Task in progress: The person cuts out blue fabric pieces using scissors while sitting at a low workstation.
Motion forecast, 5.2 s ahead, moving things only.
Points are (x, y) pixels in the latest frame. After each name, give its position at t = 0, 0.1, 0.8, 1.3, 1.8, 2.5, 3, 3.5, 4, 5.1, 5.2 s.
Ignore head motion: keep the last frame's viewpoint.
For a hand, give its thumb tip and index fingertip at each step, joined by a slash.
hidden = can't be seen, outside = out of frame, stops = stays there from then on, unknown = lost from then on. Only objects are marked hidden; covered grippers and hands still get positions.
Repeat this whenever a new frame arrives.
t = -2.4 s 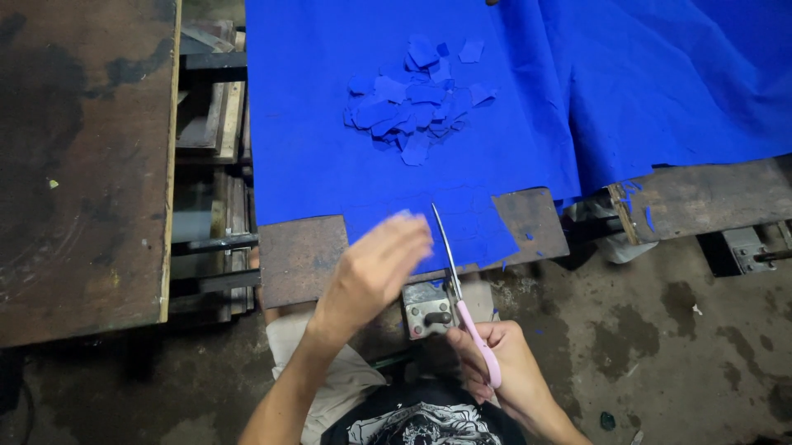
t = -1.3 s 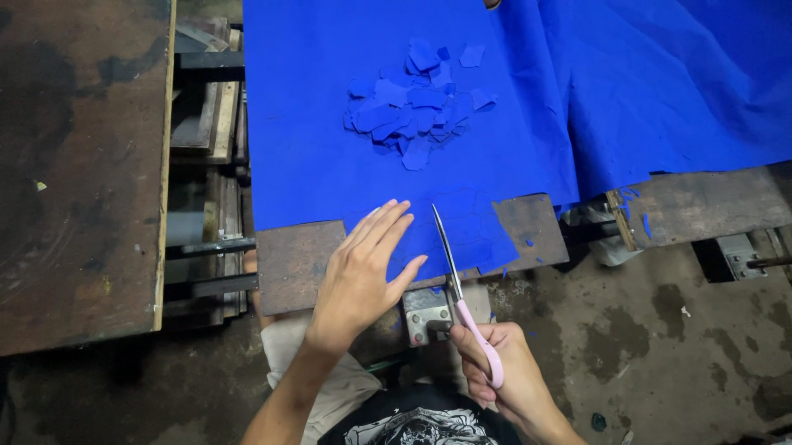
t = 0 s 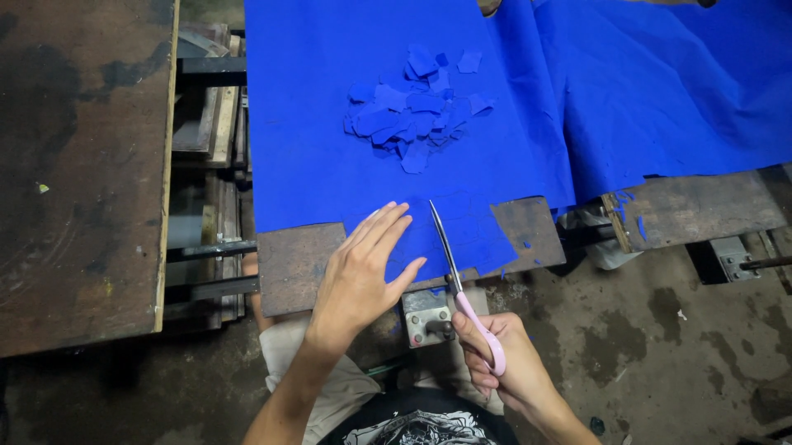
pink-handled scissors: (457, 287) (457, 286) (457, 278) (458, 272) (460, 268) (492, 287) (484, 299) (480, 297) (467, 313) (461, 338) (462, 340)
blue fabric strip: hidden hidden hidden hidden hidden (416, 242) (416, 241) (417, 234) (407, 256) hidden hidden
left hand: (422, 259)/(410, 216) (422, 259)/(410, 217) (422, 259)/(410, 217) (423, 262)/(410, 217) (423, 260)/(411, 218) (423, 259)/(406, 199) (416, 224)/(418, 188) (414, 186)/(422, 163) (414, 275)/(412, 249) (409, 269)/(400, 270) (409, 267)/(401, 269)
right hand: (453, 315)/(486, 352) (455, 312)/(489, 358) (449, 307)/(478, 341) (452, 295)/(490, 335) (453, 291)/(474, 329) (468, 329)/(521, 362) (464, 343)/(514, 367) (461, 344)/(509, 367) (456, 358)/(507, 395) (449, 382)/(494, 438) (449, 385)/(495, 444)

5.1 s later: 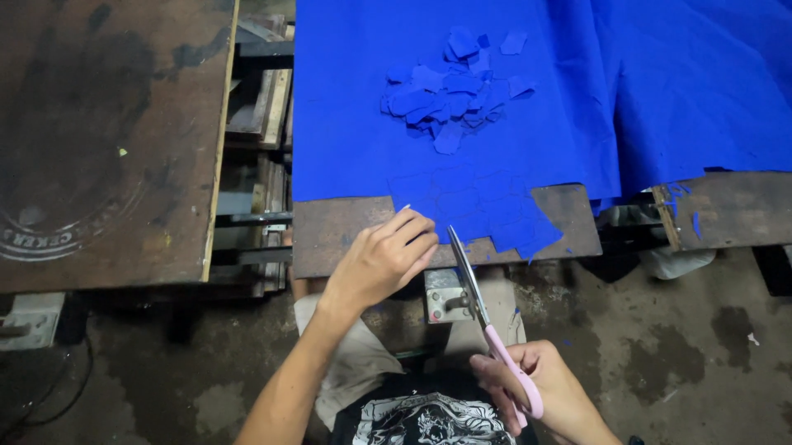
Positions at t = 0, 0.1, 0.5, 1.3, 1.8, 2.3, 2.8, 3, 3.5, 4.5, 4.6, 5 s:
pink-handled scissors: (483, 315) (484, 317) (485, 321) (485, 317) (482, 315) (485, 314) (480, 302) (477, 300) (477, 300) (483, 303) (482, 301) (480, 289)
right hand: (467, 356)/(508, 415) (468, 359)/(508, 421) (471, 368)/(508, 418) (473, 362)/(520, 410) (467, 360)/(517, 409) (472, 359)/(519, 403) (463, 345)/(508, 390) (461, 343)/(504, 389) (461, 343)/(495, 384) (470, 345)/(515, 384) (467, 344)/(513, 384) (464, 327)/(512, 367)

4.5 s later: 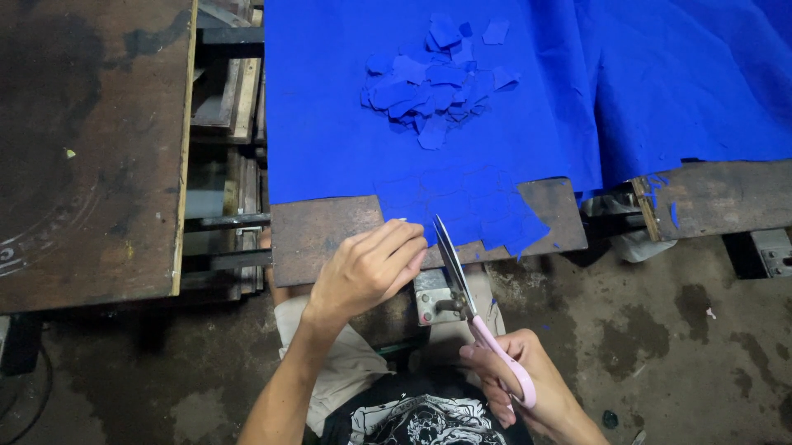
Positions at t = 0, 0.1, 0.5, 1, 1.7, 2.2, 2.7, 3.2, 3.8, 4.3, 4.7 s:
pink-handled scissors: (470, 305) (470, 303) (468, 292) (469, 289) (466, 290) (462, 281) (460, 282) (460, 282) (455, 276) stops
left hand: (425, 246)/(423, 242) (425, 248)/(424, 241) (425, 250)/(426, 244) (425, 251)/(426, 242) (425, 251)/(425, 243) (427, 251)/(426, 244) (428, 252)/(428, 243) (427, 253)/(429, 242) (421, 225)/(423, 189) (421, 228)/(412, 193) (422, 230)/(411, 193)
right hand: (459, 349)/(506, 388) (457, 348)/(504, 387) (453, 331)/(503, 371) (455, 331)/(506, 365) (455, 328)/(499, 370) (445, 320)/(493, 364) (440, 318)/(490, 361) (449, 327)/(491, 358) (457, 340)/(487, 353) (452, 324)/(486, 349) (450, 321)/(486, 347)

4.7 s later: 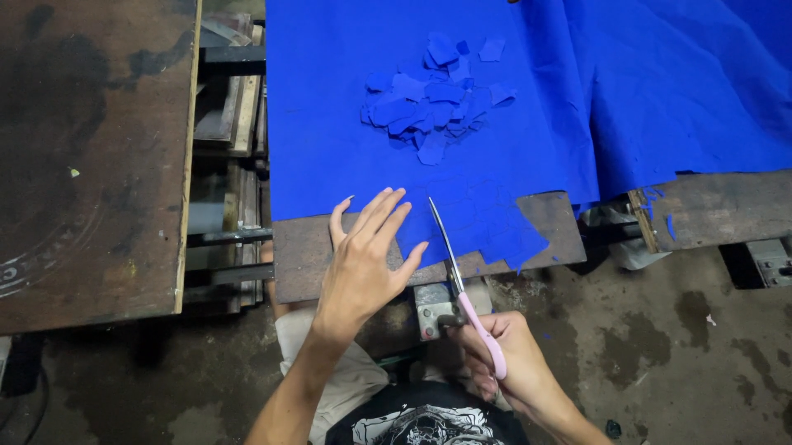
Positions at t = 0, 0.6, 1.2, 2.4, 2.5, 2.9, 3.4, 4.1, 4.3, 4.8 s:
pink-handled scissors: (459, 286) (460, 274) (459, 275) (469, 279) (470, 278) (471, 272) stops
blue fabric strip: (420, 230) (420, 230) (423, 237) (430, 230) (430, 230) (433, 236) (437, 240) (438, 241) (436, 242) (429, 240)
blue fabric offcut: hidden hidden hidden hidden hidden hidden (477, 206) (476, 206) (478, 208) (486, 220)
left hand: (424, 244)/(412, 207) (424, 244)/(411, 210) (417, 212)/(410, 207) (428, 201)/(413, 182) (429, 202)/(412, 183) (433, 209)/(421, 195) (436, 212)/(427, 202) (436, 213)/(425, 203) (437, 212)/(425, 200) (433, 208)/(426, 194)
right hand: (452, 334)/(488, 360) (453, 316)/(487, 348) (456, 323)/(491, 347) (461, 329)/(501, 355) (461, 326)/(502, 350) (464, 320)/(501, 340) (465, 315)/(504, 336) (458, 315)/(489, 342) (460, 315)/(493, 340) (460, 315)/(499, 340)

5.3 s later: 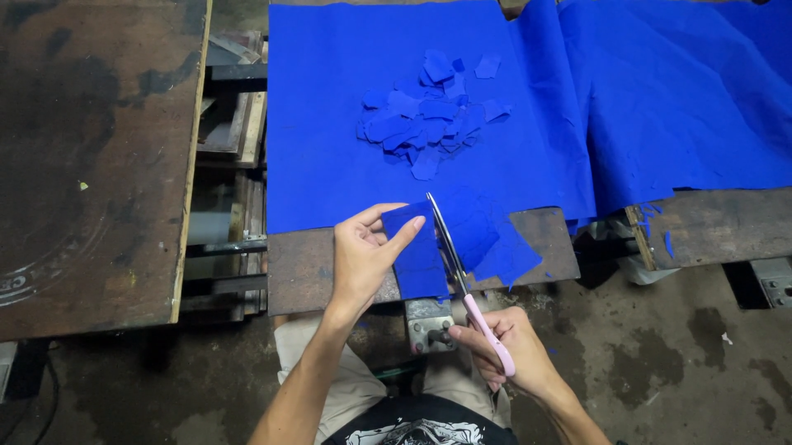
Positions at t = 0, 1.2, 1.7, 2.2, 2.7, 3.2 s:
pink-handled scissors: (463, 284) (459, 272) (504, 272) (482, 291) (475, 305) (465, 303)
blue fabric strip: (416, 253) (400, 234) (413, 221) (419, 215) (420, 219) (422, 221)
left hand: (421, 221)/(416, 208) (393, 209)/(381, 193) (397, 208)/(372, 201) (416, 218)/(392, 191) (412, 214)/(412, 203) (432, 230)/(415, 210)
right hand: (449, 330)/(491, 355) (447, 318)/(490, 341) (472, 318)/(498, 339) (456, 340)/(487, 354) (457, 351)/(480, 365) (448, 349)/(468, 366)

